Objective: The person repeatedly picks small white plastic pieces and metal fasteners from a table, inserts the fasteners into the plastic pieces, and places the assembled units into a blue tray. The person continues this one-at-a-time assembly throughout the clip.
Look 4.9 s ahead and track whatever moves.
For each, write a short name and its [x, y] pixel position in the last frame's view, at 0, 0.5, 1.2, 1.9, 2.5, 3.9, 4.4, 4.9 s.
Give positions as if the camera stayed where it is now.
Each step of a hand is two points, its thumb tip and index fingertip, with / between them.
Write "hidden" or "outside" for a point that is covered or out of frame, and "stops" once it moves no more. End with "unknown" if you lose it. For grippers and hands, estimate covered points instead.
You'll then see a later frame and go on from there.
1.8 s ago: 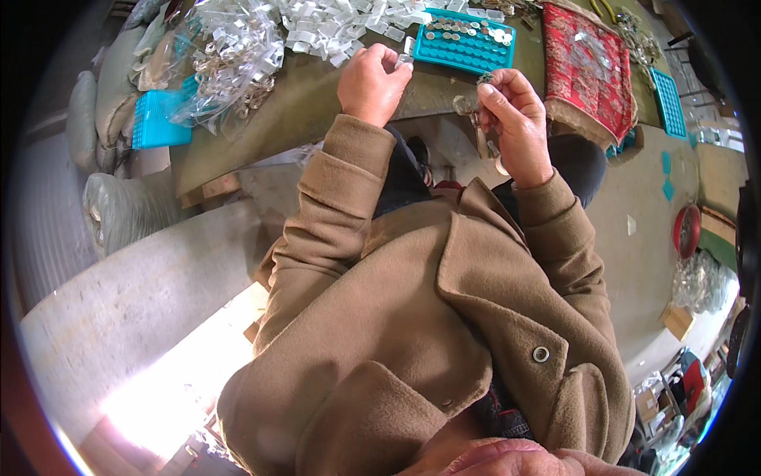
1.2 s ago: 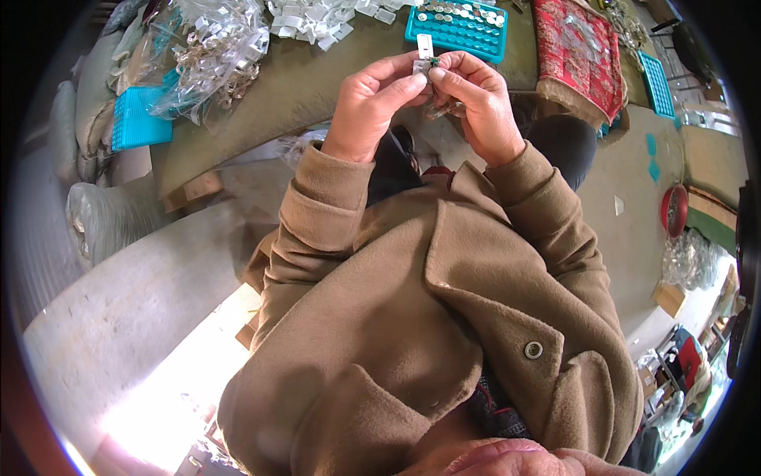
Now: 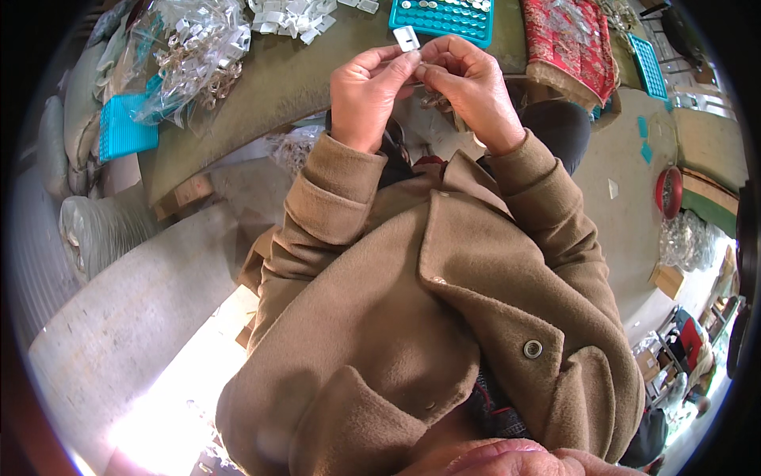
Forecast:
small white hinged plastic case: [408, 42] [395, 47] [383, 33] [396, 31] [398, 23] [384, 23] [406, 23] [407, 25]
coiled LED strip with small circuit board: [438, 101] [445, 89] [423, 51] [429, 62] [425, 59] [415, 56] [429, 68] hidden
left hand: [408, 55]/[412, 49] [386, 50]/[401, 45] [370, 41]/[386, 38] [390, 43]/[404, 40] [391, 37]/[402, 30] [376, 31]/[390, 31] [403, 39]/[413, 35] [406, 45]/[409, 29]
right hand: [422, 70]/[417, 60] [437, 64]/[445, 55] [452, 27]/[452, 19] [432, 3]/outside [421, 20]/[424, 9] [411, 5]/outside [421, 27]/[413, 17] [418, 30]/[419, 18]

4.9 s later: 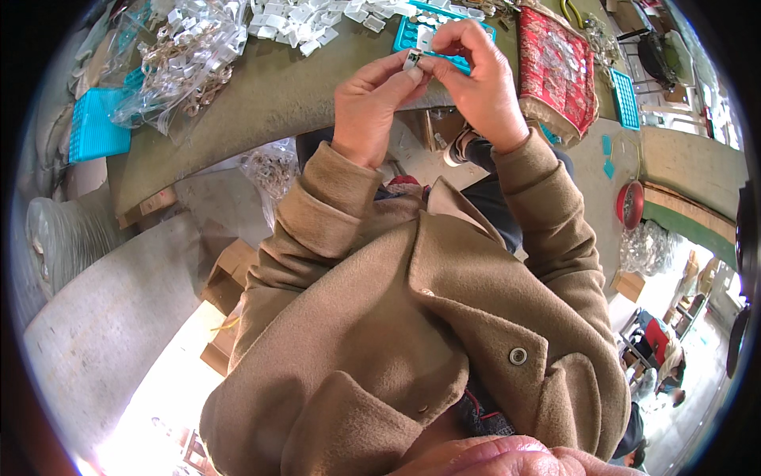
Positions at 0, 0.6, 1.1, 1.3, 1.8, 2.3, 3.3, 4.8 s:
small white hinged plastic case: [417, 51] [431, 63] [440, 79] [445, 82] [478, 111] [500, 115] [492, 93] [460, 83]
coiled LED strip with small circuit board: hidden hidden [452, 116] [456, 136] [478, 136] [498, 138] [478, 142] [460, 123]
left hand: [412, 72]/[416, 54] [411, 74]/[427, 69] [420, 76]/[428, 78] [426, 75]/[436, 78] [464, 97]/[470, 109] [498, 115]/[506, 120] [474, 81]/[491, 96] [451, 72]/[459, 86]
right hand: [428, 59]/[431, 47] [431, 51]/[413, 65] [451, 77]/[426, 66] [448, 100]/[436, 66] [480, 122]/[479, 98] [547, 90]/[551, 86] [520, 91]/[512, 86] [475, 83]/[472, 78]

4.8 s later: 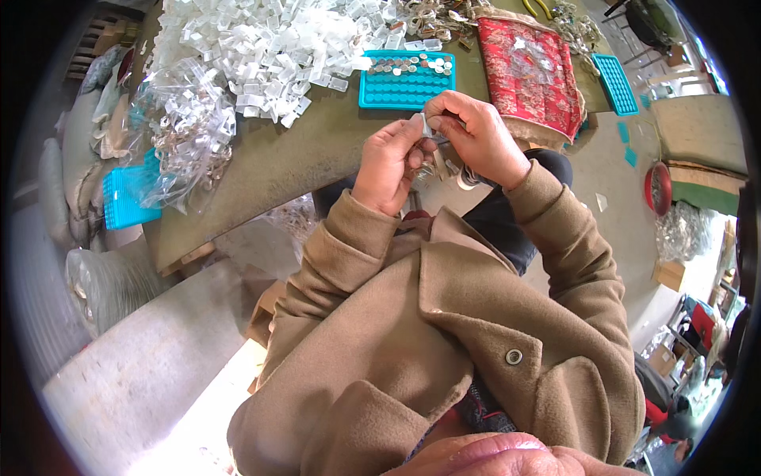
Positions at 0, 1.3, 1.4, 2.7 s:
small white hinged plastic case: [426, 125] [344, 129] [348, 132] hidden
left hand: [415, 116]/[427, 127] [364, 103]/[357, 99] [368, 108]/[364, 106] [360, 66]/[354, 63]
right hand: [438, 121]/[435, 117] [367, 78]/[365, 67] [369, 83]/[369, 72] [427, 112]/[428, 111]

